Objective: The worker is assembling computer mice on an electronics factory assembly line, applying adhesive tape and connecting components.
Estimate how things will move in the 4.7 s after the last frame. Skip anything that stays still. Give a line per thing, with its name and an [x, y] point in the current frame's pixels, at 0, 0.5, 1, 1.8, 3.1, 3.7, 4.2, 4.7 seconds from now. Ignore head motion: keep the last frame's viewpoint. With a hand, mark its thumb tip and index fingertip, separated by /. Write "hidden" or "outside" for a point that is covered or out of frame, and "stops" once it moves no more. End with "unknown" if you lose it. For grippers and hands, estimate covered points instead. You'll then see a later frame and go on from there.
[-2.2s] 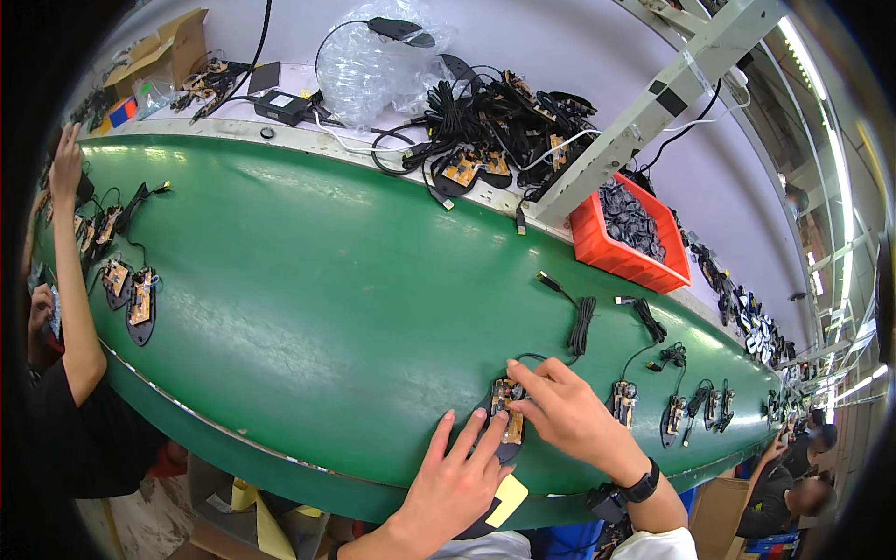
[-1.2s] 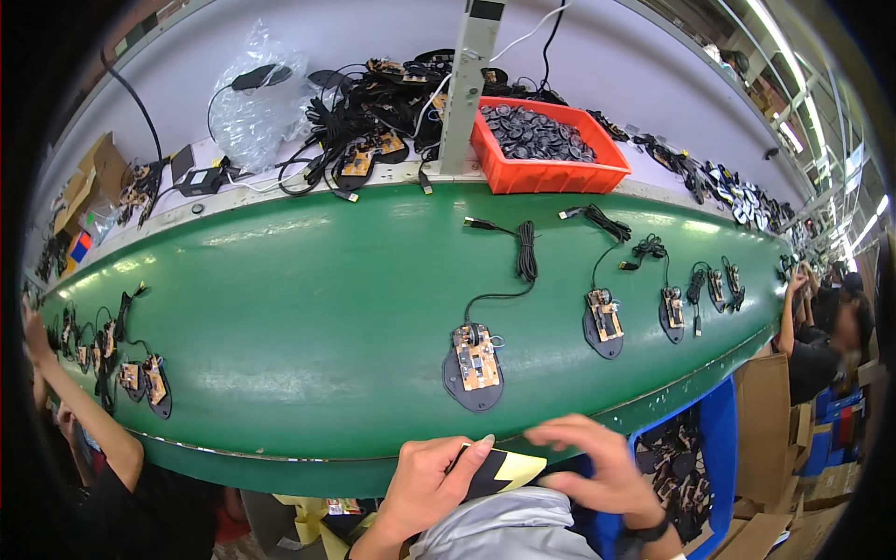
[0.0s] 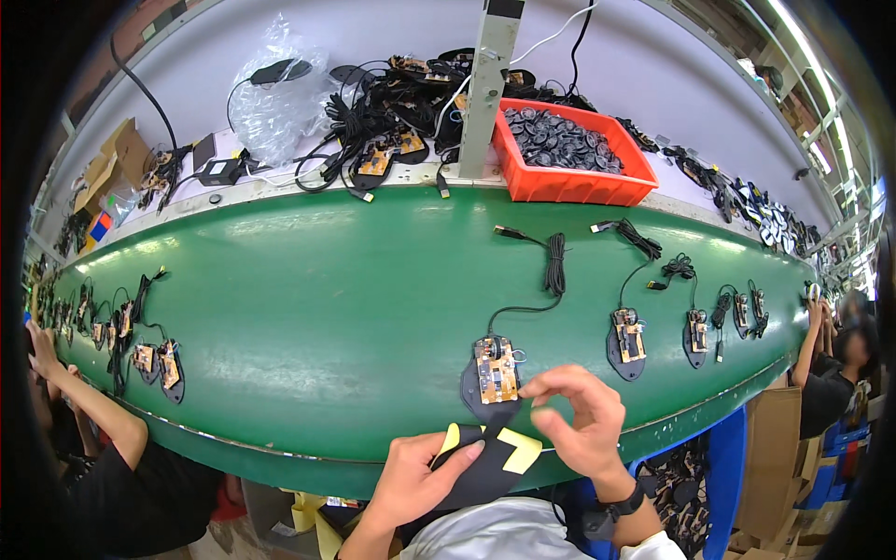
black adhesive tape sheet with yellow backing: [483, 465] [466, 457] [524, 472] [534, 462] hidden hidden [355, 482] [384, 446]
wired mouse base with circuit board: hidden hidden hidden hidden [427, 81] outside [268, 176] [439, 225]
small black tape piece: [524, 398] [533, 471] [513, 387] [524, 378] hidden hidden hidden hidden
left hand: [485, 452]/[479, 446] [457, 430]/[456, 439] [522, 469]/[492, 458] [533, 452]/[499, 443] [85, 362]/[82, 342] [80, 286]/[82, 269] [332, 474]/[323, 458] [355, 409]/[340, 414]
right hand: [535, 406]/[540, 380] [536, 472]/[540, 468] [523, 383]/[519, 371] [525, 381]/[535, 339] [447, 106]/[428, 63] [456, 4]/outside [331, 168]/[290, 134] [456, 220]/[462, 189]

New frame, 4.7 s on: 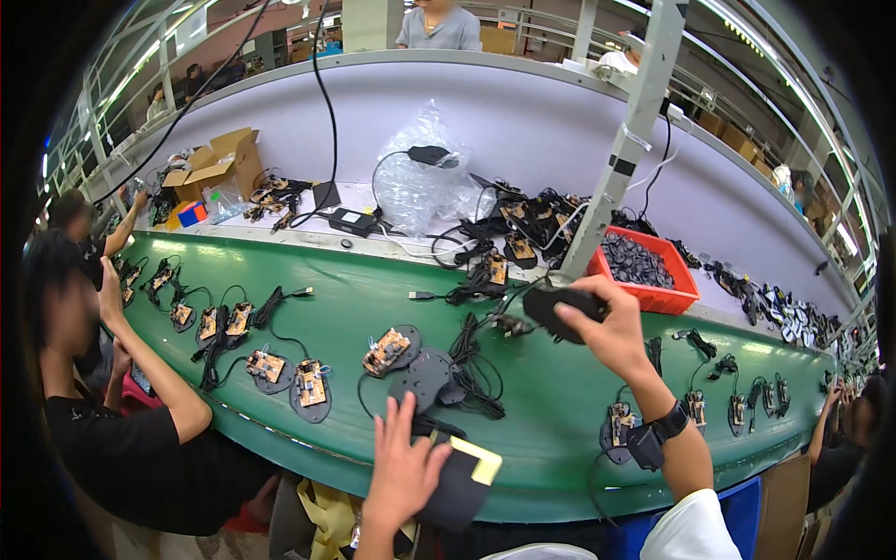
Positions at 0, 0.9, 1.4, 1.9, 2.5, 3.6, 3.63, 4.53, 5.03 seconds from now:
black adhesive tape sheet with yellow backing: [459, 483] [580, 520] [536, 505] [533, 502] [533, 493] [401, 451] [398, 451] [400, 501] [413, 478]
wired mouse base with circuit board: [560, 311] [507, 338] [641, 250] [668, 312] [587, 425] [597, 430] stops
wired mouse base with circuit board: hidden [550, 437] [579, 397] [521, 428] [545, 418] [543, 425] stops
wired mouse base with circuit board: [451, 388] [451, 388] [451, 388] [451, 388] [451, 388] [494, 373] [495, 372] [465, 395] [451, 405]
wired mouse base with circuit board: [391, 350] [391, 350] [391, 350] [391, 350] [391, 350] [402, 337] [393, 335] [376, 330] [376, 330]
left hand: [443, 448]/[424, 452] [579, 509]/[560, 504] [539, 483]/[519, 474] [529, 483]/[512, 474] [521, 475]/[497, 475] [398, 395]/[382, 406] [390, 391]/[375, 404] [378, 472]/[361, 478] [394, 430]/[386, 436]
right hand: [563, 311]/[570, 290] [507, 360]/[524, 313] [614, 288]/[641, 208] [653, 326]/[700, 283] [571, 455]/[584, 423] [515, 346]/[510, 333] [513, 375]/[507, 362] [469, 459]/[450, 417] [540, 460]/[543, 425]

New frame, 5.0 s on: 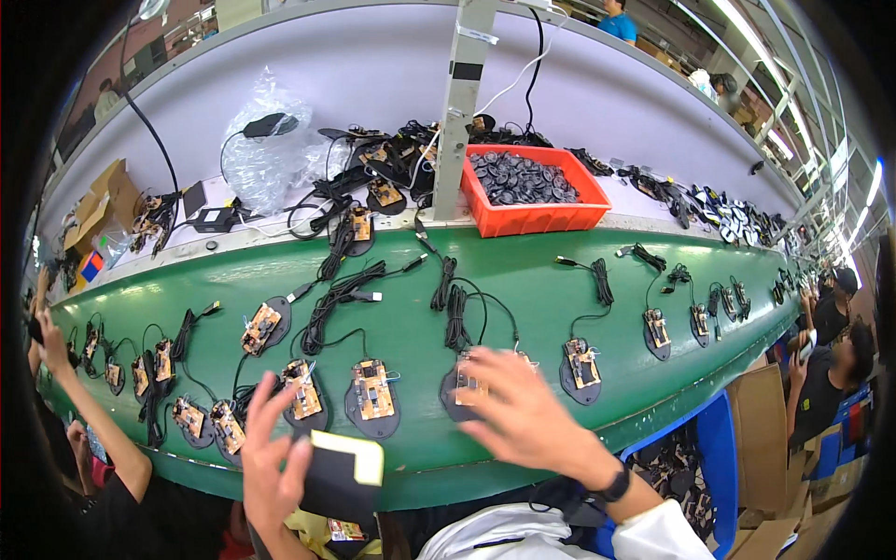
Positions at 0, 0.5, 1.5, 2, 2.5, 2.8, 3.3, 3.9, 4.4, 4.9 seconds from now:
black adhesive tape sheet with yellow backing: [340, 479] [446, 466] [527, 475] [532, 467] [535, 463] [536, 452] [520, 467] [512, 465] [516, 469] [518, 471]
wired mouse base with circuit board: [465, 384] [418, 382] stops
left hand: [305, 435]/[302, 441] [429, 436]/[410, 436] [512, 466]/[487, 469] [520, 461]/[494, 465] [523, 458]/[501, 463] [518, 449]/[506, 446] [509, 468]/[505, 455] [506, 454]/[501, 446] [505, 462]/[506, 446] [508, 468]/[515, 449]
right hand: [467, 431]/[460, 394] [573, 241]/[571, 226] [532, 383]/[525, 359] [535, 383]/[524, 354] [539, 388]/[527, 364] [545, 389]/[541, 345] [525, 463]/[523, 439] [521, 446]/[519, 425] [524, 457]/[526, 440] [529, 459]/[536, 440]

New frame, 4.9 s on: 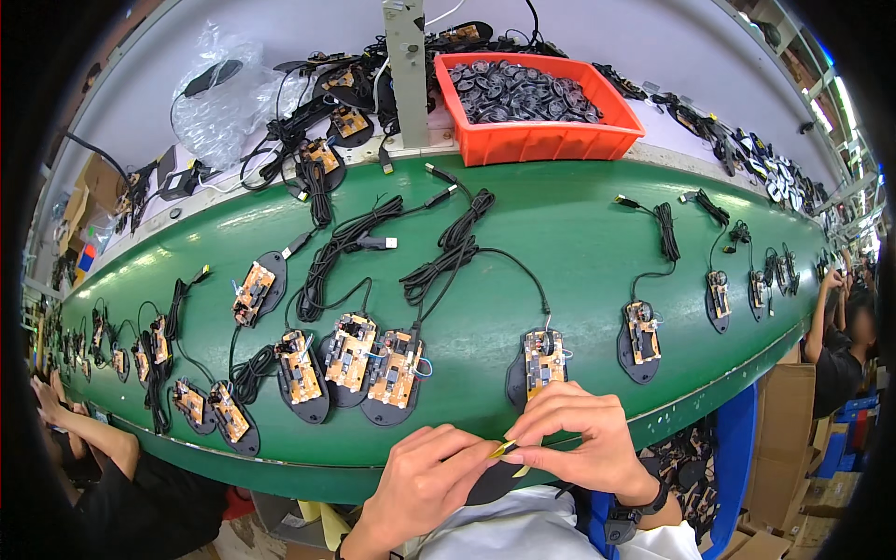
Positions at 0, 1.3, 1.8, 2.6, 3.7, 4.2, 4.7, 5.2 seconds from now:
black adhesive tape sheet with yellow backing: [497, 472] [514, 458] [524, 464] [527, 459] [590, 459] [589, 460] [592, 456] [440, 452]
wired mouse base with circuit board: [540, 365] [540, 365] [540, 365] [540, 365] [540, 365] [540, 365] [540, 365] [641, 310]
wired mouse base with circuit board: [302, 375] [302, 375] [302, 375] [302, 375] [302, 375] [302, 375] [302, 375] [359, 349]
small black tape piece: hidden hidden hidden [586, 430] [589, 379] [588, 371] [593, 368] hidden
left hand: [488, 463]/[496, 445] [513, 448]/[506, 434] [516, 446]/[491, 451] [511, 421]/[490, 439] [582, 445]/[557, 437] [580, 442]/[554, 435] [583, 436]/[560, 428] [414, 413]/[395, 423]
right hand: [510, 459]/[518, 441] [527, 432]/[537, 425] [553, 452]/[561, 438] [590, 439]/[614, 443] [595, 373]/[591, 356] [592, 373]/[594, 346] [600, 370]/[609, 331] [616, 334]/[626, 295]

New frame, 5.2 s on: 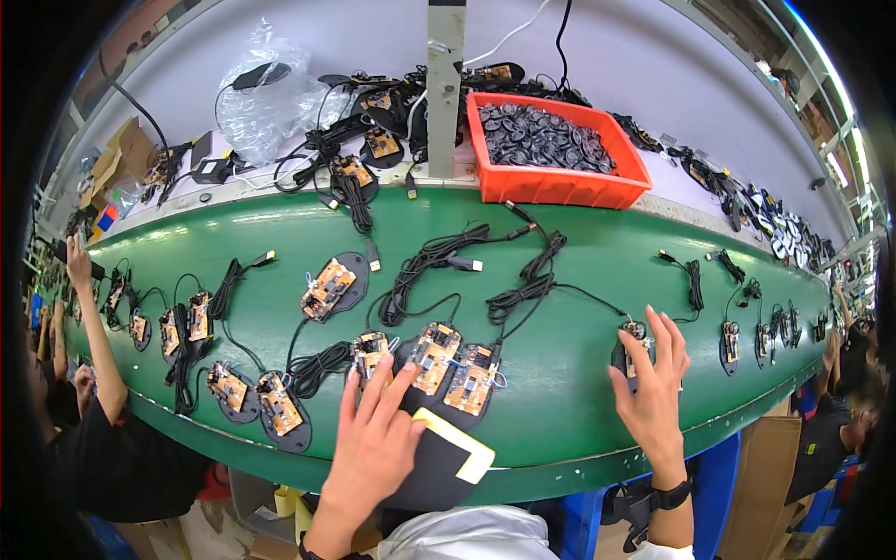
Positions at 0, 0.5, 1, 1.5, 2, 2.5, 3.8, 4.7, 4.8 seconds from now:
black adhesive tape sheet with yellow backing: [438, 462] [423, 470] [386, 460] [434, 471] [485, 490] [486, 496] [444, 474] [352, 503] [346, 505]
wired mouse base with circuit board: [430, 363] [430, 363] [425, 371] [398, 374] [403, 387] stops
wired mouse base with circuit board: [371, 358] [370, 364] [328, 350] stops
black scroll wheel: hidden hidden hidden hidden [547, 156] [509, 370] hidden hidden hidden
left hand: [419, 423]/[400, 431] [411, 436]/[387, 437] [363, 416]/[350, 423] [417, 441]/[401, 441] [479, 466]/[469, 450] [487, 467]/[466, 460] [429, 447]/[419, 447] [333, 477]/[307, 468] [325, 478]/[297, 475]
right hand: [612, 372]/[625, 338] [573, 338]/[559, 319] [438, 390]/[412, 353] [504, 392]/[493, 353] [546, 157]/[546, 148] [516, 396]/[504, 368] [488, 415]/[504, 344] [374, 499]/[369, 470] [369, 503]/[363, 474]

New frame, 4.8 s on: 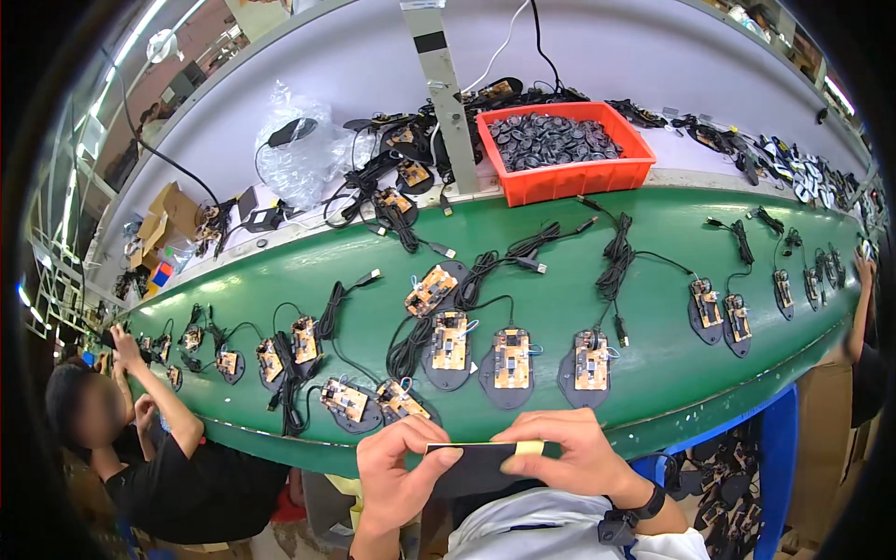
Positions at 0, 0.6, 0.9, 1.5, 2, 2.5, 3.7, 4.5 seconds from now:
black adhesive tape sheet with yellow backing: [480, 468] [492, 457] [498, 443] [589, 463] [588, 463] [583, 467] [415, 444] [374, 448]
wired mouse base with circuit board: [435, 288] [435, 288] [435, 288] [435, 288] [435, 288] [435, 288] [450, 295] [439, 201]
wired mouse base with circuit board: [405, 403] [405, 403] [405, 403] [405, 403] [405, 403] [405, 403] [370, 373] [407, 366]
wired mouse base with circuit board: [350, 405] [350, 405] [350, 405] [350, 405] [350, 405] [350, 405] [350, 405] [327, 388]
small black tape piece: hidden hidden [526, 459] [600, 375] [596, 378] [596, 378] hidden hidden
left hand: [460, 447]/[434, 450] [488, 435]/[481, 436] [496, 414]/[492, 419] [592, 445]/[570, 436] [593, 441]/[569, 433] [589, 443]/[566, 433] [408, 407]/[394, 402] [361, 412]/[350, 405]
right hand: [500, 462]/[494, 437] [514, 451]/[511, 440] [533, 456]/[539, 454] [604, 375]/[601, 361] [601, 378]/[600, 366] [599, 376]/[613, 333] [455, 309]/[429, 282] [424, 179]/[419, 158]

